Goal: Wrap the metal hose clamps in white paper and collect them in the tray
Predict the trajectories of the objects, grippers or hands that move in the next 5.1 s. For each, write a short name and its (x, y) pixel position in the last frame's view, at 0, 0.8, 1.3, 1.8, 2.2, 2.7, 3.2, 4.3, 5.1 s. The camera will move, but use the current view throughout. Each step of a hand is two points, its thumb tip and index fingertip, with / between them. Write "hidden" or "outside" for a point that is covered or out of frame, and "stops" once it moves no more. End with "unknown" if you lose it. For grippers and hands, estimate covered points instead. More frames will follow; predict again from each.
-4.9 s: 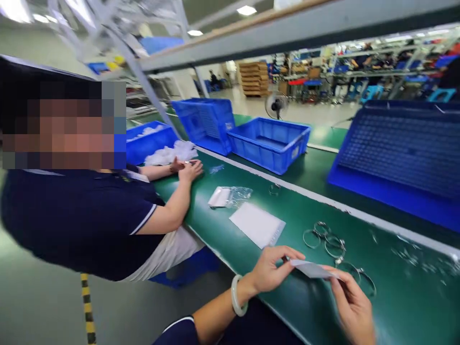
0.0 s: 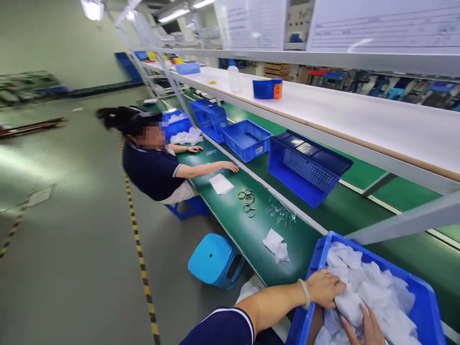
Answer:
pair of metal hose clamps: (249, 210) (249, 210) (249, 210) (249, 210) (249, 209) (243, 214) (227, 208) (241, 217) (227, 211)
white paper pouch: hidden hidden hidden hidden hidden hidden hidden (221, 183) (221, 202)
left hand: (341, 307)/(343, 288) (239, 245)/(240, 234) (232, 208)/(232, 200) (228, 208)/(230, 201) (221, 189)/(221, 188) (228, 204)/(231, 203) (227, 207)/(233, 204) (220, 190)/(220, 192) (221, 213)/(222, 211)

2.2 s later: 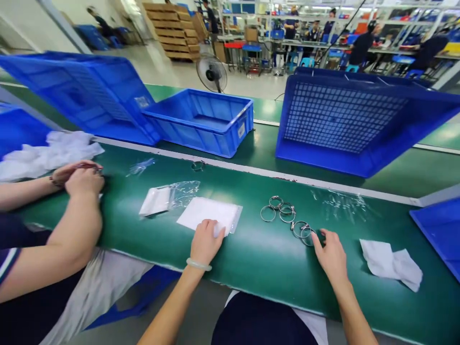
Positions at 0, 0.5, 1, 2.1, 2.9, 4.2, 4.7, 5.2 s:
pair of metal hose clamps: (304, 232) (302, 247) (291, 267) (303, 254) (283, 270) (258, 262) (247, 261) hidden
white paper pouch: hidden hidden hidden (214, 215) (244, 254) (245, 248) (238, 254) (287, 244)
left hand: (222, 227)/(219, 224) (272, 253)/(272, 245) (285, 263)/(295, 247) (222, 231)/(224, 233) (261, 275)/(258, 270) (250, 277)/(252, 283) (245, 276)/(245, 283) (272, 251)/(270, 257)
right hand: (313, 236)/(317, 233) (308, 246)/(307, 248) (299, 278)/(297, 267) (300, 265)/(301, 267) (289, 288)/(283, 286) (261, 271)/(254, 271) (261, 254)/(262, 260) (307, 251)/(305, 262)

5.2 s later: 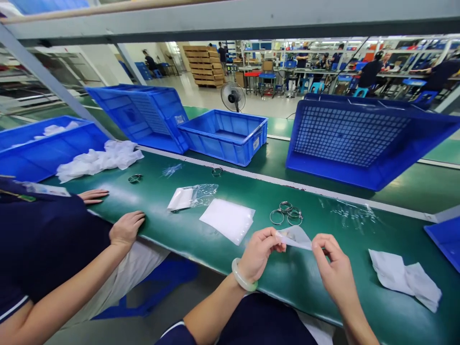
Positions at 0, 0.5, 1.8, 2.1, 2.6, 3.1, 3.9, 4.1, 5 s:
white paper pouch: (295, 238) (282, 264) (289, 253) (287, 253) (281, 268) (281, 261) (286, 255) (291, 258) (302, 260)
left hand: (281, 241)/(279, 247) (267, 294)/(266, 301) (279, 283)/(283, 293) (278, 283)/(283, 292) (265, 278)/(266, 277) (271, 295)/(275, 304) (275, 278)/(282, 265) (282, 269)/(292, 270) (283, 265)/(287, 270)
right hand: (312, 245)/(311, 256) (290, 298)/(288, 299) (286, 281)/(284, 284) (287, 280)/(285, 284) (293, 283)/(292, 287) (274, 294)/(269, 294) (289, 281)/(285, 288) (307, 282)/(302, 287) (350, 234)/(351, 227)

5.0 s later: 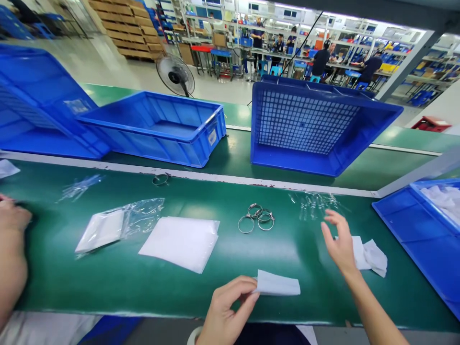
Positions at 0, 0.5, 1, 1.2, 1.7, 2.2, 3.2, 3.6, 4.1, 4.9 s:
white paper pouch: (277, 284) (284, 253) (278, 282) (279, 283) (277, 284) (332, 260) (343, 270) stops
pair of metal hose clamps: (265, 219) (265, 219) (265, 219) (265, 219) (265, 219) (265, 219) (276, 236) (293, 246) (265, 278) (280, 261)
left hand: (256, 293)/(261, 299) (273, 262)/(275, 264) (267, 285)/(263, 297) (268, 279)/(265, 294) (258, 281)/(256, 280) (200, 256)/(200, 254) (219, 254)/(221, 254) (279, 253)/(279, 256) (250, 289)/(251, 292) (198, 252)/(200, 255)
right hand: (322, 230)/(321, 222) (304, 255)/(296, 250) (293, 288)/(293, 300) (293, 288)/(296, 303) (282, 294)/(285, 275) (315, 272)/(318, 251) (282, 240)/(279, 240) (307, 258)/(303, 255) (277, 291)/(271, 288) (285, 270)/(283, 275)

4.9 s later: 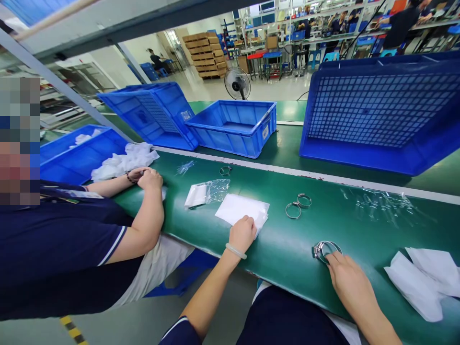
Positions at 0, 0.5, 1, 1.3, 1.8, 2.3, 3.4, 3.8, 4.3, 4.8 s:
pair of metal hose clamps: (326, 253) (366, 261) (319, 283) (322, 289) (316, 286) (317, 275) hidden hidden hidden hidden
white paper pouch: (243, 212) (296, 237) (303, 244) (304, 247) (308, 250) (318, 248) (344, 258) (339, 262) (332, 254) (333, 255)
white paper pouch: hidden (271, 228) (271, 250) stops
left hand: (252, 225)/(253, 228) (301, 246)/(302, 250) (308, 266)/(311, 271) (306, 268)/(307, 274) (310, 269)/(311, 274) (303, 270)/(300, 263) (329, 240)/(323, 245) (328, 278)/(324, 285) (320, 287)/(324, 295) (321, 290)/(327, 299)
right hand: (332, 263)/(329, 267) (363, 284)/(359, 274) (334, 302)/(325, 307) (335, 308)/(328, 314) (328, 308)/(321, 312) (326, 292)/(317, 289) (365, 256)/(361, 253) (357, 307)/(352, 306) (324, 285)/(320, 287) (325, 288)/(324, 291)

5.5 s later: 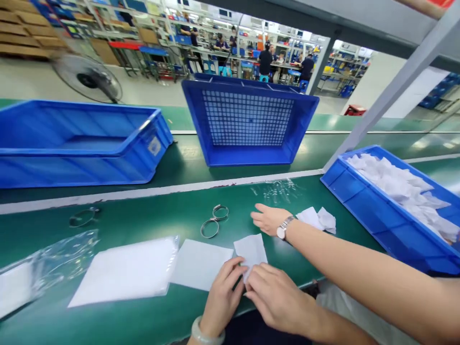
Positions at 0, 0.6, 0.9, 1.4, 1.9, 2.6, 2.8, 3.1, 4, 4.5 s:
white paper pouch: (252, 253) (254, 287) (248, 280) (251, 294) (253, 298) (263, 304) (261, 303) (260, 300) (259, 293) (262, 294)
left hand: (240, 278)/(247, 270) (241, 288)/(248, 293) (242, 286)/(245, 282) (241, 285)/(246, 288) (250, 286)/(253, 290) (253, 291)/(253, 292) (253, 288)/(255, 290) (249, 294)/(256, 277) (250, 280)/(252, 279) (254, 282)/(256, 281)
right hand: (251, 293)/(249, 295) (248, 267)/(247, 264) (262, 287)/(260, 298) (257, 278)/(255, 290) (260, 278)/(257, 274) (254, 280)/(257, 288) (257, 276)/(259, 283) unknown

